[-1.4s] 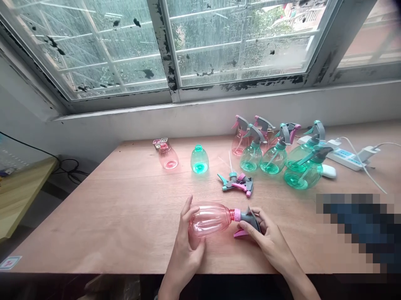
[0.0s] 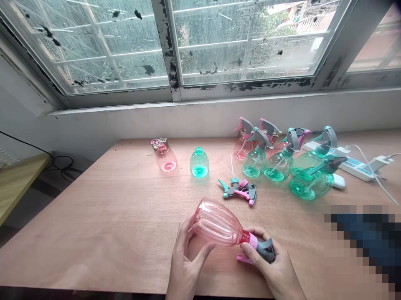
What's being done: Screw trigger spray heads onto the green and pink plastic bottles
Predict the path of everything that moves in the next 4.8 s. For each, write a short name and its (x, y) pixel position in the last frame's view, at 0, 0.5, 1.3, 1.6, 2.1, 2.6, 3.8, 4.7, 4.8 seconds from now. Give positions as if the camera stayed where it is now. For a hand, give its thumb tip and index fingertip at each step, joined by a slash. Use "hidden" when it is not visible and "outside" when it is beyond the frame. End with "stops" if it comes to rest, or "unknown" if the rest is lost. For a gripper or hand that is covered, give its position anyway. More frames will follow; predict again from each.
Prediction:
pink plastic bottle: (219, 223) (215, 225) (216, 227) (212, 230) (217, 227) (214, 231) (218, 225) (216, 229) (217, 229)
left hand: (210, 240)/(194, 215) (210, 238)/(195, 215) (211, 241)/(196, 213) (214, 245)/(194, 217) (215, 244)/(196, 215) (208, 242)/(191, 222) (212, 240)/(196, 212) (218, 248)/(196, 214) (218, 252)/(196, 213)
right hand: (243, 242)/(243, 234) (242, 244)/(241, 237) (243, 243)/(243, 235) (237, 250)/(237, 243) (243, 243)/(242, 236) (237, 250)/(238, 239) (242, 245)/(243, 238) stops

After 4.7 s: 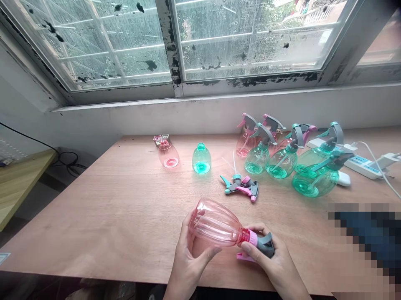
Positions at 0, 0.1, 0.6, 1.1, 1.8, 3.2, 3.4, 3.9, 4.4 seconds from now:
left hand: (219, 242)/(197, 209) (219, 245)/(197, 208) (215, 238)/(200, 209) (214, 236)/(197, 212) (214, 235)/(199, 210) (215, 236)/(199, 208) (218, 239)/(199, 207) stops

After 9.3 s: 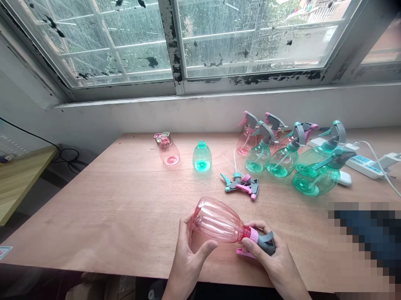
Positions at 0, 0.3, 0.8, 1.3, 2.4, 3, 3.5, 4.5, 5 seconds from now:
left hand: (214, 236)/(200, 212) (213, 231)/(200, 209) (216, 233)/(201, 205) (214, 232)/(202, 205) (211, 232)/(198, 203) (206, 230)/(198, 205) (206, 230)/(199, 208) (207, 232)/(200, 209) (210, 233)/(201, 207)

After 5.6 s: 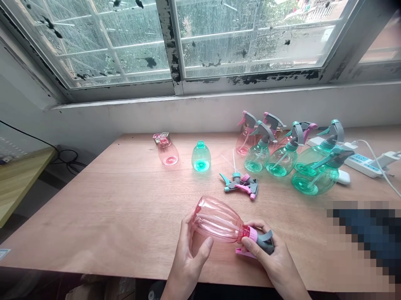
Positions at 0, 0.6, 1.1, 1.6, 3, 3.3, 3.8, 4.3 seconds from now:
left hand: (210, 233)/(201, 208) (206, 231)/(198, 207) (212, 240)/(197, 209) (215, 233)/(200, 203) (219, 248)/(198, 207) (212, 232)/(197, 205) (213, 241)/(196, 213) (212, 232)/(196, 215)

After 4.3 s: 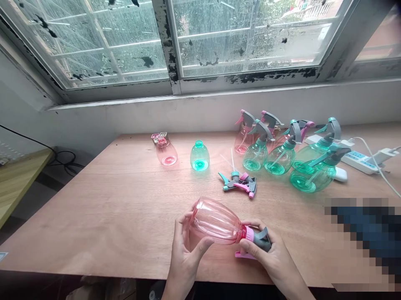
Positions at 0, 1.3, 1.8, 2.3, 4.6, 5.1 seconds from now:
pink plastic bottle: (217, 222) (215, 226) (213, 220) (239, 234) (282, 179) (282, 179)
pink and grey trigger spray head: (261, 240) (257, 247) (262, 243) (286, 226) (296, 157) (296, 157)
pink plastic bottle: (166, 153) (166, 153) (166, 153) (166, 153) (149, 209) (197, 225)
pink and grey trigger spray head: (248, 184) (248, 184) (248, 184) (248, 184) (258, 196) (276, 227)
left hand: (212, 231)/(195, 215) (215, 243)/(194, 212) (205, 229)/(192, 204) (226, 250)/(222, 215) (162, 209)/(144, 189) (195, 231)/(184, 208)
right hand: (241, 239)/(240, 228) (250, 227)/(240, 232) (270, 221)/(243, 220) (251, 242)/(247, 222) (247, 198)/(249, 184) unknown

